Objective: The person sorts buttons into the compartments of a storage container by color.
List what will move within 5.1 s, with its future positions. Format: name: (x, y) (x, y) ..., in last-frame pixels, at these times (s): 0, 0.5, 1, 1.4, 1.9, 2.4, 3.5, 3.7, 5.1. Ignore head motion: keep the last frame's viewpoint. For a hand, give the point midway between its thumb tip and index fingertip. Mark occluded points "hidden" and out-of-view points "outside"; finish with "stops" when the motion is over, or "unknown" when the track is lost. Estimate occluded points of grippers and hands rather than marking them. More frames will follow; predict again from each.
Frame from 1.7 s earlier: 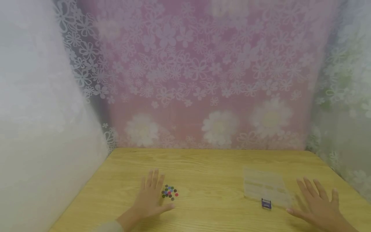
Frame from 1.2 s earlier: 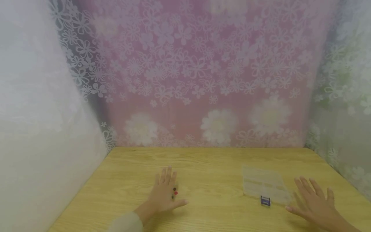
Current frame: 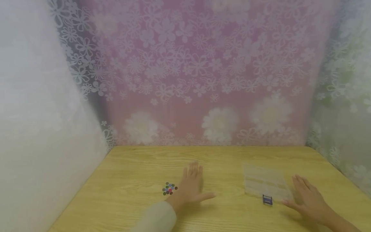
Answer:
clear plastic compartment box with blue latch: (267, 184) (267, 184) (267, 184) (267, 184) (267, 184) (265, 184) (263, 184) (262, 184) (254, 184)
left hand: (212, 177) (230, 180) unknown
right hand: (291, 186) (289, 186) (286, 185) (285, 182) (283, 182) (282, 183) (281, 187) (279, 188) (270, 189)

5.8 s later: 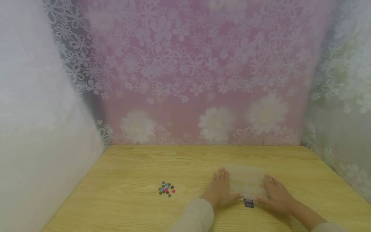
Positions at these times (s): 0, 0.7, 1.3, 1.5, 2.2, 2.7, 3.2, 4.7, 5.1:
clear plastic compartment box with blue latch: (246, 182) (243, 182) (240, 182) (238, 182) (233, 181) (230, 182) (227, 182) (220, 184) (218, 185)
right hand: (263, 187) (259, 187) (256, 186) (254, 186) (249, 185) (246, 185) (243, 186) (235, 186) unknown

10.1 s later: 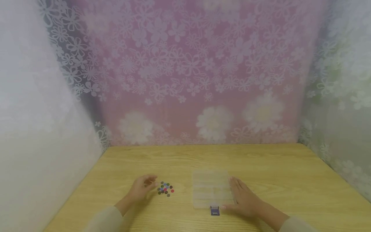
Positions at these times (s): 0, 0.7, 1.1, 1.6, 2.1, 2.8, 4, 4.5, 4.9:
small gray button: (159, 189) (159, 189) (159, 189) (159, 189) (159, 187) (160, 184) (175, 183) (182, 184) (188, 185)
left hand: (162, 180) (162, 187) (162, 188) (162, 188) (161, 188) (163, 184) (178, 184) (185, 185) (191, 186)

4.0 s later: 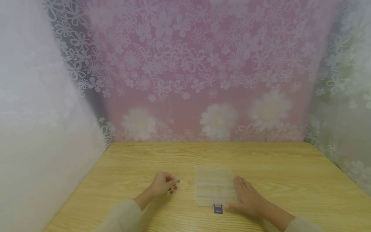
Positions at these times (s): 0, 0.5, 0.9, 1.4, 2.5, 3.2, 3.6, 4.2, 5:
small gray button: (178, 181) (185, 182) (191, 183) (200, 185) (206, 189) stops
left hand: (181, 182) (188, 183) (194, 184) (202, 186) (208, 188) (208, 188) (203, 182) (192, 179) (183, 183)

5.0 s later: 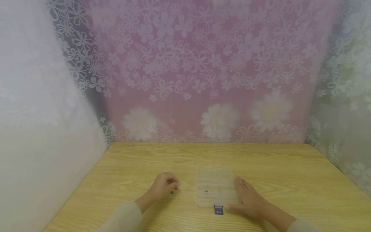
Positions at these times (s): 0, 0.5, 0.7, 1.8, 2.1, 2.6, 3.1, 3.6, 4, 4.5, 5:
small gray button: (172, 193) (172, 193) (172, 193) (172, 193) (172, 192) (173, 189) (173, 187) (179, 186) (184, 186) (191, 186) (197, 187)
left hand: (183, 183) (178, 189) (178, 191) (177, 192) (177, 192) (177, 190) (178, 189) (182, 187) (188, 187) (194, 186) (200, 187)

